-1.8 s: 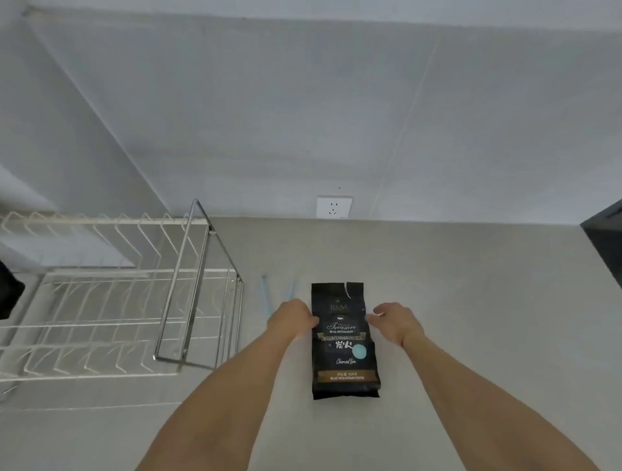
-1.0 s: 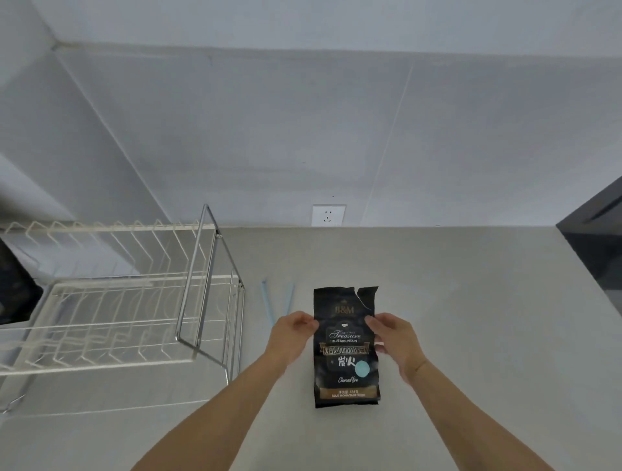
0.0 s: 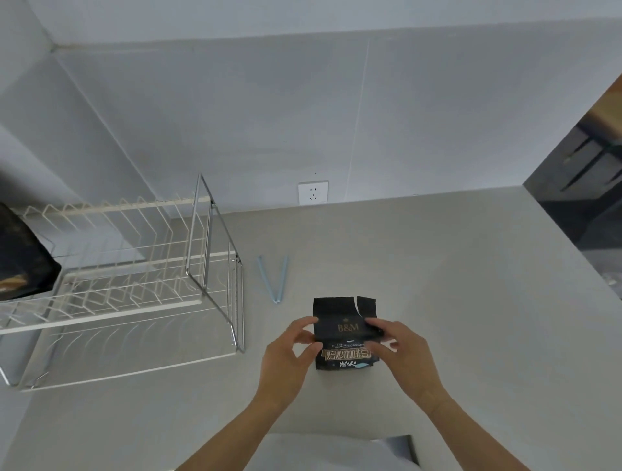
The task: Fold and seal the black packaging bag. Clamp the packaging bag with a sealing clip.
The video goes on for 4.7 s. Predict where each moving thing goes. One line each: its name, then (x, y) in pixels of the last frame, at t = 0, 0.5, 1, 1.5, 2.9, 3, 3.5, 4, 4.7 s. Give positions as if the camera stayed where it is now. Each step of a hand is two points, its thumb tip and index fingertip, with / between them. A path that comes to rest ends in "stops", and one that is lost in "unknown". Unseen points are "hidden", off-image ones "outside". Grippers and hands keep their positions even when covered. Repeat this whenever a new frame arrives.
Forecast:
small opened black coffee bag: (346, 336) (344, 352) (348, 365) (344, 359) stops
light blue sealing clip: (275, 281) (275, 281) (275, 281) (275, 281) (286, 295) (294, 296) (330, 314) (349, 335) (356, 342)
left hand: (319, 345)/(319, 325) (323, 340)/(326, 337) (343, 338)/(329, 342) (323, 338)/(317, 339) (281, 311)/(280, 312) (283, 312)/(284, 312) (299, 336)/(305, 328) (315, 336)/(319, 327) (319, 345)/(322, 333)
right hand: (368, 345)/(365, 324) (359, 341)/(355, 337) (352, 344)/(360, 352) (362, 346)/(372, 350) (358, 356)/(361, 346) (358, 355)/(361, 344) (358, 350)/(364, 341) (361, 354)/(365, 343) (364, 352)/(365, 343)

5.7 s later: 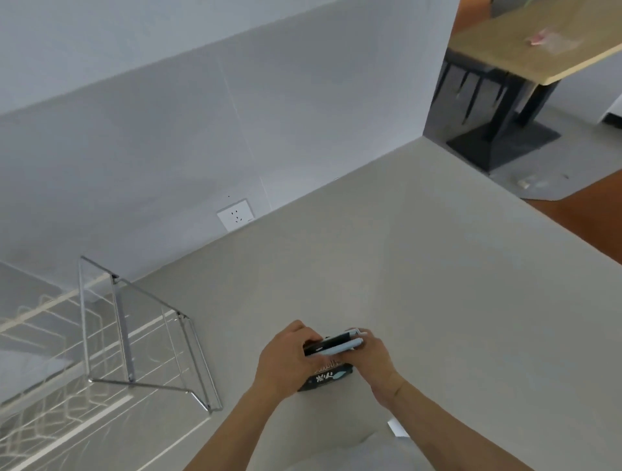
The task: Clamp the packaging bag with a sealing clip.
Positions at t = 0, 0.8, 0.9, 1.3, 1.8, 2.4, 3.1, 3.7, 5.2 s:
small opened black coffee bag: (328, 366) (327, 364) (326, 363) (327, 365) (335, 365) (333, 366) (315, 365) (300, 378) (301, 375)
light blue sealing clip: (337, 345) (333, 344) (332, 343) (332, 346) (346, 341) (334, 351) (315, 355) (291, 363) (289, 367)
left hand: (329, 352)/(323, 343) (321, 352)/(318, 343) (321, 352)/(318, 342) (323, 354)/(319, 339) (329, 336)/(334, 339) (319, 338)/(327, 346) (291, 362)/(290, 353) (286, 358)/(283, 354) (285, 371)/(279, 364)
right hand: (337, 356)/(341, 340) (344, 344)/(345, 332) (344, 344)/(346, 333) (341, 344)/(340, 327) (334, 345)/(334, 336) (332, 351)/(334, 342) (330, 347)/(327, 330) (289, 360)/(286, 358) (292, 364)/(290, 362)

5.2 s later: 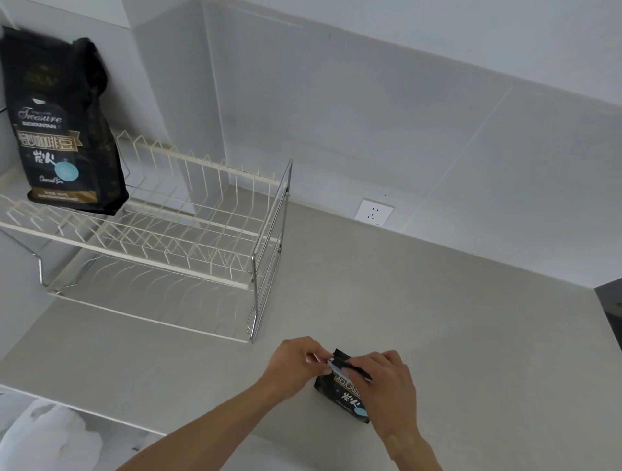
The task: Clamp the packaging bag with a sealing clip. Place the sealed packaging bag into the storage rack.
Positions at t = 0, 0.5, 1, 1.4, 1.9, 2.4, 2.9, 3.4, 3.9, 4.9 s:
small opened black coffee bag: (342, 387) (347, 387) (363, 394) (378, 410) (370, 395) (355, 387) (357, 387) (404, 358) (434, 249) (137, 167)
light blue sealing clip: (337, 371) (344, 372) (368, 394) (398, 415) (383, 397) (360, 384) (363, 383) (415, 355) (452, 237) (147, 156)
left hand: (330, 370)/(330, 361) (338, 375)/(336, 366) (361, 382)/(371, 363) (387, 391)/(390, 391) (374, 393)/(389, 359) (327, 405)/(340, 365) (329, 400)/(338, 357) (362, 365)/(376, 324) (363, 271)/(380, 212) (97, 197)/(109, 147)
right hand: (343, 372)/(344, 370) (351, 369)/(349, 372) (375, 411)/(384, 390) (374, 407)/(385, 394) (369, 416)/(388, 382) (358, 426)/(373, 390) (361, 422)/(377, 392) (402, 397)/(437, 369) (432, 314)/(475, 266) (139, 203)/(173, 161)

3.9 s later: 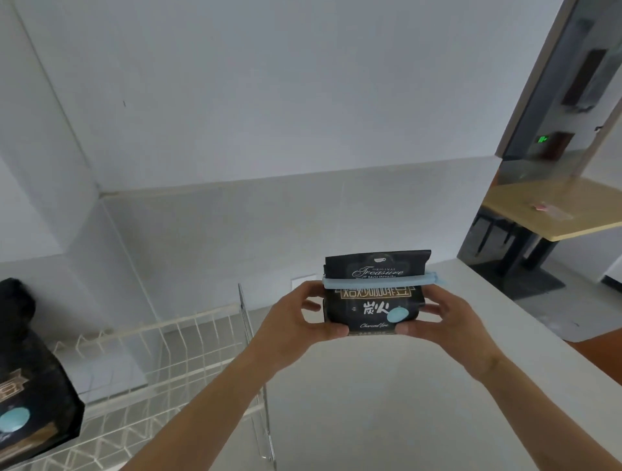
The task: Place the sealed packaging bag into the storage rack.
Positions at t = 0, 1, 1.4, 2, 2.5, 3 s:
small opened black coffee bag: (375, 293) (120, 362) (122, 390) (114, 398) (124, 359) (127, 356)
light blue sealing clip: (379, 282) (127, 347) (128, 375) (130, 377) (133, 344) (140, 338)
left hand: (347, 330)/(335, 289) (83, 417)/(79, 361) (78, 446)/(77, 397) (91, 387)/(100, 360) (106, 332)/(114, 327) (118, 335)/(118, 321)
right hand: (398, 330)/(398, 290) (140, 393)/(153, 338) (154, 416)/(151, 375) (144, 410)/(153, 358) (142, 372)/(155, 329) (146, 369)/(164, 328)

